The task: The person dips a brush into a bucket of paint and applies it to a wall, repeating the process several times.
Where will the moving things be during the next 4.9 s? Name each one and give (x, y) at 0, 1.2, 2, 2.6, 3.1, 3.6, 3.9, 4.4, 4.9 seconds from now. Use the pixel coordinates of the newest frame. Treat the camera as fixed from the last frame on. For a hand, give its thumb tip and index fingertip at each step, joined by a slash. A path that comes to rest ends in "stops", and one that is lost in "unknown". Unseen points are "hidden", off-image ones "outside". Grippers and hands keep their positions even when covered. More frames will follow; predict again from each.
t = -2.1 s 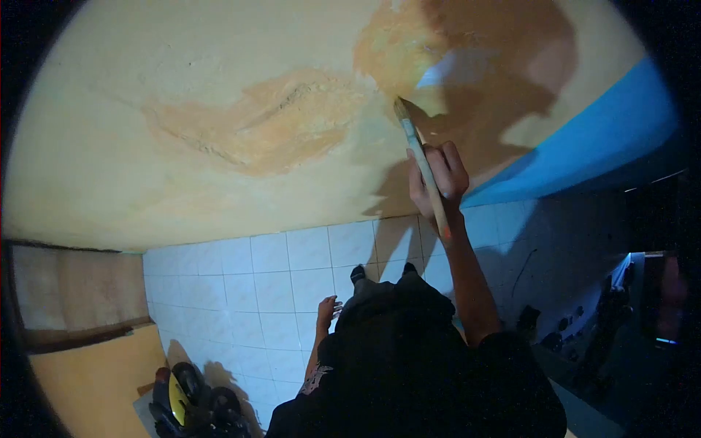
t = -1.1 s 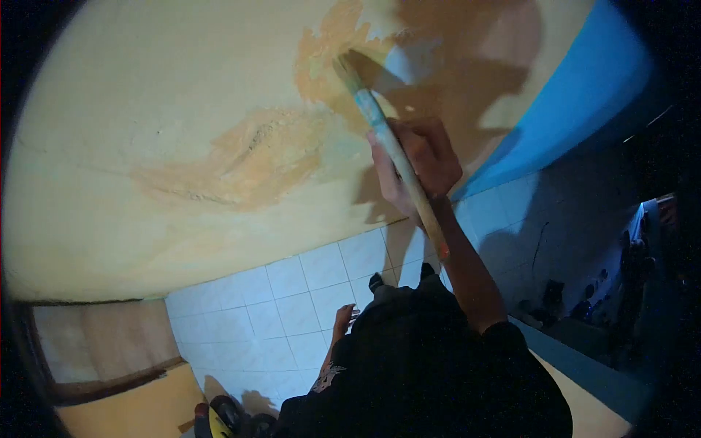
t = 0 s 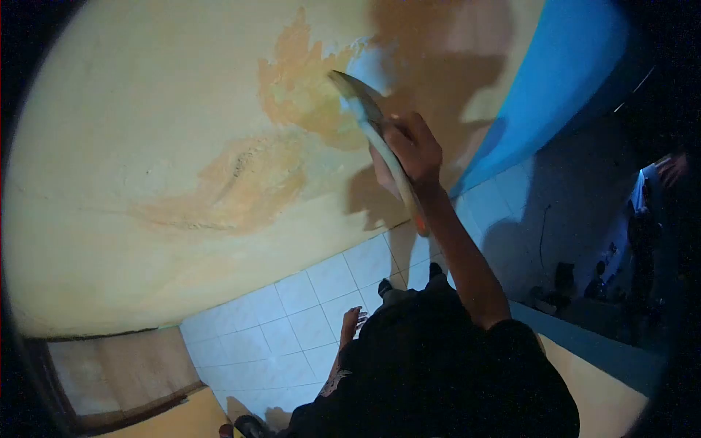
wooden-handled paintbrush: (379, 142) (386, 114) (398, 96) (380, 124) (388, 104) (339, 134) (395, 120) (411, 130) (424, 120)
left hand: (360, 308)/(363, 307) (361, 309)/(362, 307) (363, 315)/(363, 312) (365, 318)/(365, 314) (367, 320)/(363, 313) (365, 322)/(366, 316) (364, 320)/(366, 317) (365, 323)/(367, 319) (370, 324)/(368, 316)
right hand: (380, 142)/(381, 133) (363, 114)/(380, 115) (377, 99)/(394, 107) (356, 121)/(373, 122) (361, 100)/(382, 107) (320, 127)/(332, 122) (374, 118)/(391, 123) (395, 130)/(408, 129) (404, 119)/(421, 123)

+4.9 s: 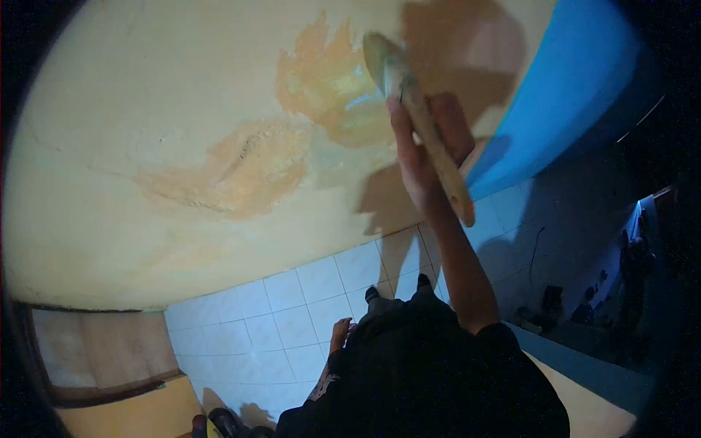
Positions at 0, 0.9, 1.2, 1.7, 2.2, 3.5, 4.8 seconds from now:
wooden-handled paintbrush: (418, 114) (423, 118) (416, 137) (418, 146) (406, 157) (396, 144) (409, 150)
right hand: (401, 112)/(416, 116) (408, 113)/(421, 115) (405, 135)/(415, 134) (405, 140)/(415, 142) (394, 151)/(402, 151) (387, 143)/(397, 144) (394, 142)/(401, 144)

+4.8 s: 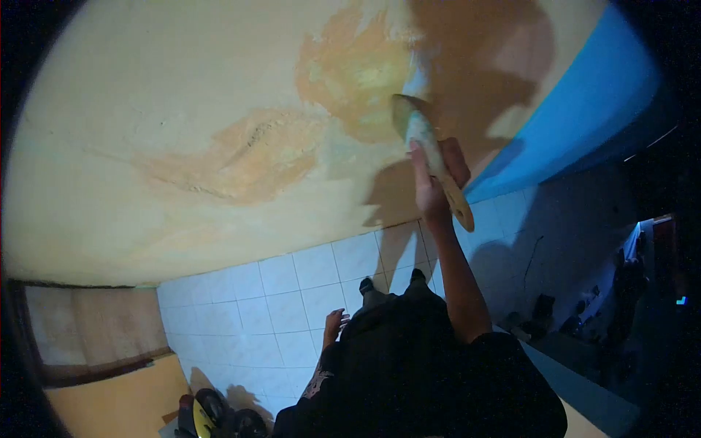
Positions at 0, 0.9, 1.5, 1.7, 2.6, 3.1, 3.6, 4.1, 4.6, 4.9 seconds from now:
wooden-handled paintbrush: (432, 157) (396, 161) (417, 150) (406, 148) (377, 158) (426, 156) (436, 152) (448, 153) (465, 137) (447, 131)
right hand: (417, 146)/(424, 149) (391, 155)/(397, 157) (399, 146)/(411, 150) (400, 148)/(409, 151) (373, 152)/(384, 159) (420, 144)/(431, 147) (427, 141)/(437, 144) (436, 142)/(446, 144) (450, 129)/(460, 131) (439, 125)/(449, 125)

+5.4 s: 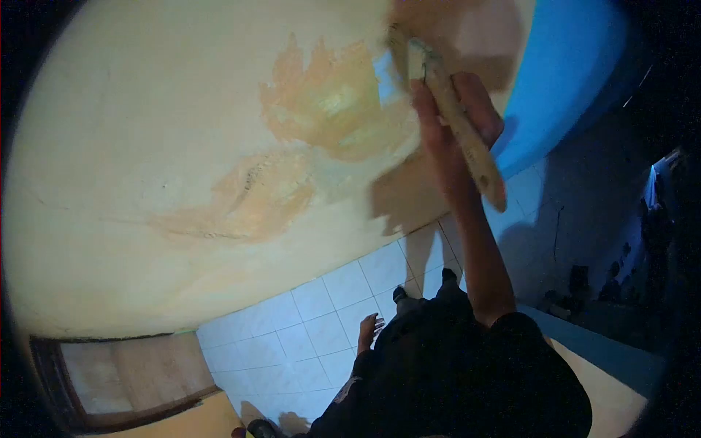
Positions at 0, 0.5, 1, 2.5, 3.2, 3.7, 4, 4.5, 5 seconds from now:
wooden-handled paintbrush: (446, 103) (421, 113) (408, 123) (439, 127) (450, 113) (434, 125) (444, 125) (450, 121) (445, 119)
right hand: (417, 93)/(427, 99) (391, 108)/(403, 115) (387, 116)/(400, 109) (427, 119)/(440, 119) (434, 109)/(445, 105) (423, 124)/(433, 125) (429, 120)/(442, 123) (430, 119)/(442, 119) (423, 117)/(436, 119)

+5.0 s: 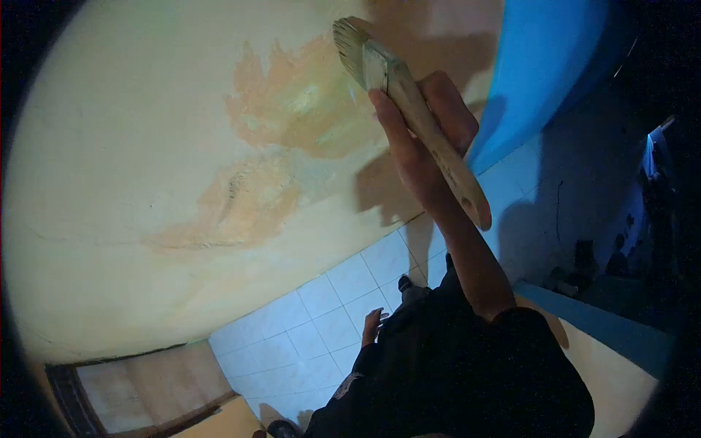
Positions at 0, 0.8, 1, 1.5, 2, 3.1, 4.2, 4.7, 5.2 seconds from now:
wooden-handled paintbrush: (410, 106) (408, 141) (414, 108) (416, 100) (406, 100) (434, 86) (438, 79) (431, 78) (432, 87)
right hand: (387, 107)/(400, 108) (396, 135)/(405, 136) (398, 109)/(409, 109) (403, 98)/(414, 98) (399, 97)/(406, 92) (416, 78)/(425, 72) (423, 72)/(436, 69) (417, 74)/(429, 66) (420, 85)/(430, 77)

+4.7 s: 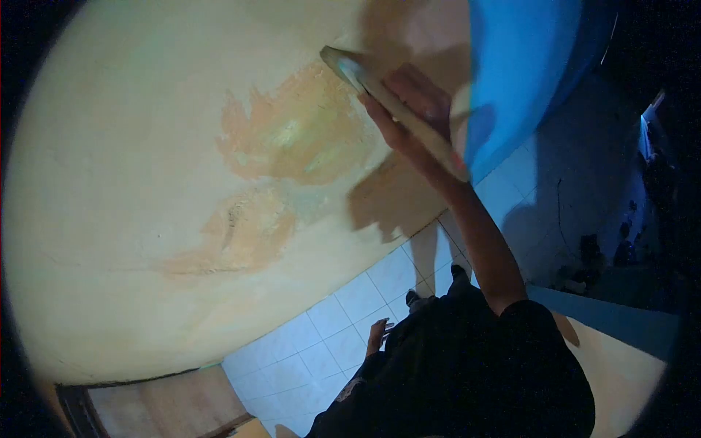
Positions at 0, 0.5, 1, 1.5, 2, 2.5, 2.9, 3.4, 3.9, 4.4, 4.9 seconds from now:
wooden-handled paintbrush: (390, 104) (395, 111) (389, 123) (393, 143) (407, 125) (405, 151) (404, 164) (405, 168) (400, 170) (394, 157) (378, 152)
right hand: (377, 102)/(386, 94) (384, 111)/(391, 103) (375, 119)/(388, 118) (377, 140)/(388, 141) (387, 125)/(401, 125) (394, 148)/(402, 148) (396, 159)/(404, 161) (395, 162)/(406, 165) (391, 165)/(401, 167) (382, 155)/(389, 156) (377, 159)/(382, 158)

